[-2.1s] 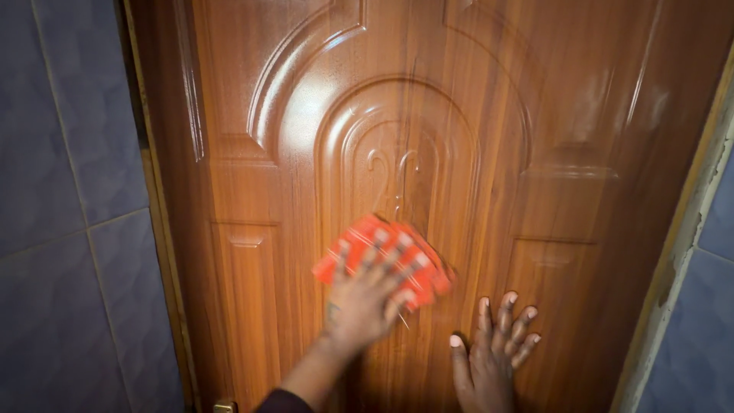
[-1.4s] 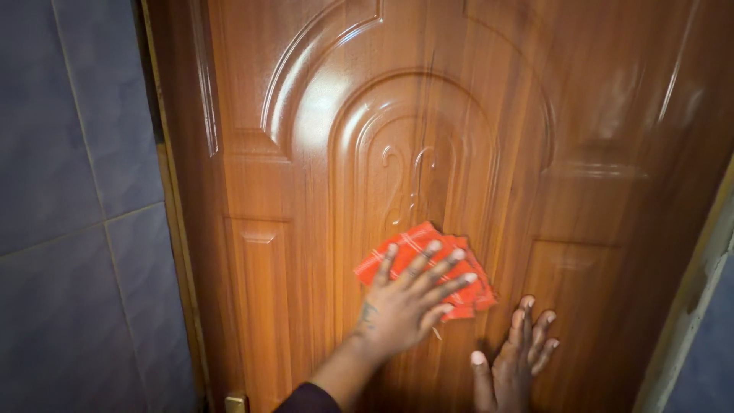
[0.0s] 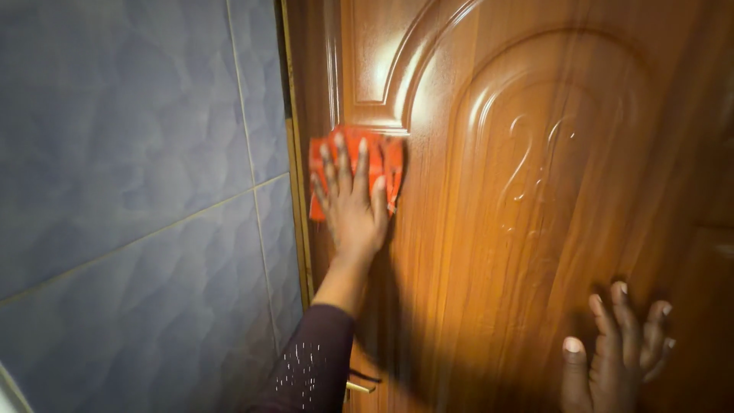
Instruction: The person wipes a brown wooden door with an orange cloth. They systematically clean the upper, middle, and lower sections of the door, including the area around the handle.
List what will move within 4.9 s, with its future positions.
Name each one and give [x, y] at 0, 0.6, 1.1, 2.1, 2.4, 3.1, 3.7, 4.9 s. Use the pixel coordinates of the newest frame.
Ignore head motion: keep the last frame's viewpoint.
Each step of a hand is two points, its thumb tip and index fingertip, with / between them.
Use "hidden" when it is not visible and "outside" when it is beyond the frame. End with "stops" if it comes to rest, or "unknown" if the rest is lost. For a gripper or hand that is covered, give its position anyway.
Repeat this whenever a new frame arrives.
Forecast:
orange cloth: [357, 173] [421, 271] [399, 332] [361, 325] [399, 353] [586, 277] [512, 220] [725, 215]
left hand: [380, 178]/[361, 141] [449, 288]/[433, 252] [425, 342]/[411, 311] [379, 318]/[343, 302] [406, 337]/[371, 335] [626, 321]/[636, 276] [556, 238]/[533, 195] outside
right hand: [570, 337]/[595, 300] [532, 355]/[538, 318] [540, 364]/[544, 327] [543, 369]/[528, 346] [552, 370]/[536, 344] [699, 382]/[674, 363] [653, 407]/[683, 371] outside/[695, 396]

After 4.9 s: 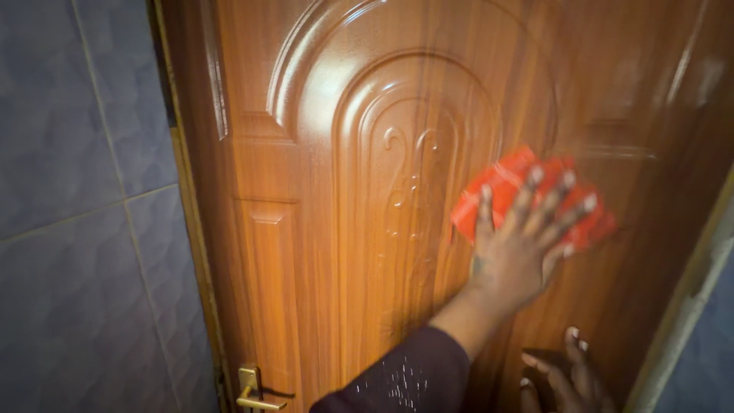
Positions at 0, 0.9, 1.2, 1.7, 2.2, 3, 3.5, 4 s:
orange cloth: [531, 204] [518, 353] [540, 275] [557, 334] [529, 291] outside [642, 353] outside
left hand: [568, 248]/[585, 196] [466, 368]/[482, 320] [428, 353]/[434, 305] [436, 389]/[439, 311] [435, 387]/[441, 311] [436, 385]/[437, 314] [411, 356]/[437, 310] [431, 394]/[435, 318]
right hand: [527, 382]/[533, 358] [485, 392]/[532, 352] [491, 296]/[507, 257] [505, 352]/[522, 320] [482, 311]/[490, 278] [668, 181]/[697, 135] [589, 360]/[613, 329] outside/[496, 412]

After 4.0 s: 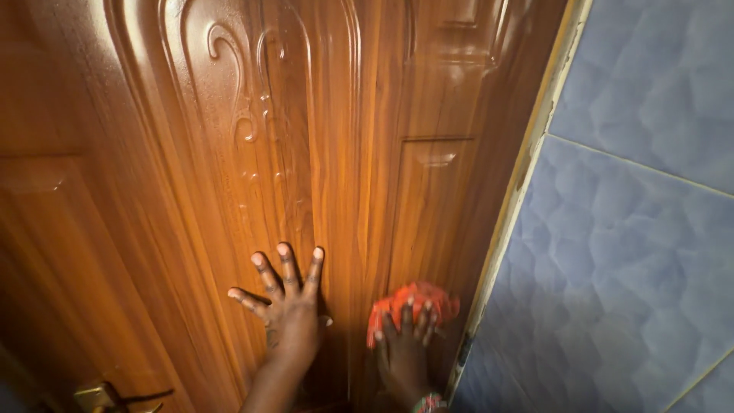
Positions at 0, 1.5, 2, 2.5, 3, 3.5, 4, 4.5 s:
orange cloth: [412, 312] [393, 171] [477, 204] [406, 328] [367, 169] [336, 333] [220, 209] [296, 332]
left hand: [329, 321]/[316, 252] [331, 321]/[315, 256] [332, 319]/[317, 258] [320, 345]/[306, 269] outside/[213, 346] outside/[177, 375] outside/[130, 384] outside/[124, 390]
right hand: [379, 334]/[386, 310] [353, 205]/[350, 166] [442, 226]/[456, 193] [367, 347]/[389, 317] [320, 199]/[333, 151] [327, 369]/[318, 334] [183, 250]/[167, 204] [289, 365]/[278, 334]

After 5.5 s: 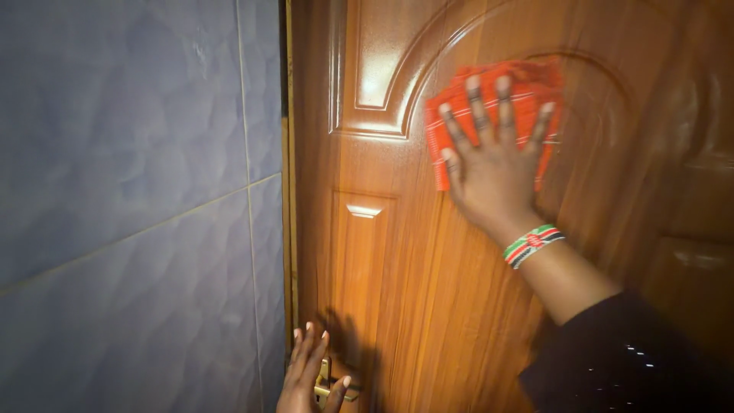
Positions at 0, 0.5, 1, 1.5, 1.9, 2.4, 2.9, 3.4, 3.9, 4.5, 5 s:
orange cloth: [494, 123] [375, 220] [380, 209] [369, 187] [327, 333] [365, 372] [401, 388] [360, 407] [425, 393] [428, 380] outside
left hand: [342, 376]/[322, 335] [329, 374]/[309, 333] [318, 376]/[300, 326] [304, 390]/[288, 346] outside/[293, 409] outside outside outside outside outside outside
right hand: [446, 151]/[443, 107] [356, 266]/[332, 233] [370, 238]/[351, 209] [344, 219]/[326, 188] [317, 371]/[294, 345] outside/[341, 381] outside/[382, 391] outside/[331, 407] outside/[405, 384] [413, 408]/[403, 375] outside

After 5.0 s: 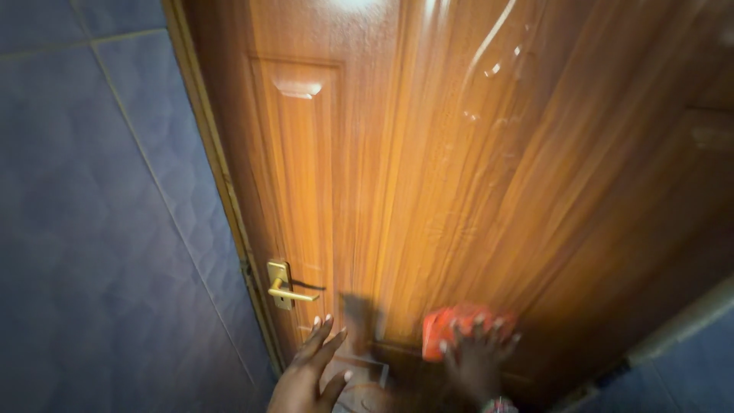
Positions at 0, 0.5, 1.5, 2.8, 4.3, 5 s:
orange cloth: [467, 332] [484, 219] [592, 231] [574, 313] [501, 383] [410, 336]
left hand: [348, 373]/[344, 330] [377, 364]/[374, 314] [397, 369]/[400, 315] [438, 393]/[446, 333] outside/[388, 375] [415, 356]/[407, 340]
right hand: [445, 347]/[458, 320] [437, 241]/[460, 206] [542, 226]/[621, 210] [527, 311]/[549, 286] [501, 370]/[532, 382] [466, 325]/[415, 317]

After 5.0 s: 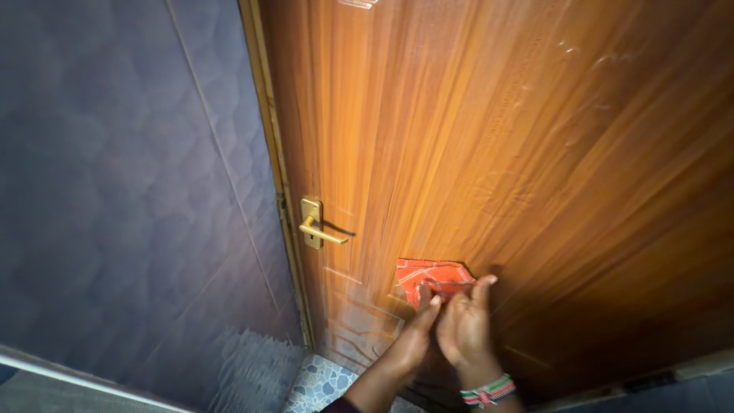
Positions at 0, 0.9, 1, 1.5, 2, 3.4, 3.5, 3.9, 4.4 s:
orange cloth: [434, 282] [344, 276] [334, 284] [342, 271] [326, 268] [307, 255] [313, 260] [333, 249] [347, 253]
left hand: [435, 300]/[429, 286] [357, 264]/[336, 271] [341, 268]/[328, 277] [355, 275]/[332, 261] [317, 259]/[300, 267] [307, 249]/[317, 251] [308, 250]/[312, 253] [357, 250]/[340, 244] [376, 244]/[344, 238]
right hand: [495, 281]/[442, 265] [477, 302]/[478, 303] [479, 304]/[472, 301] [455, 282]/[443, 278] [468, 303]/[454, 297] [464, 282]/[453, 281] stops

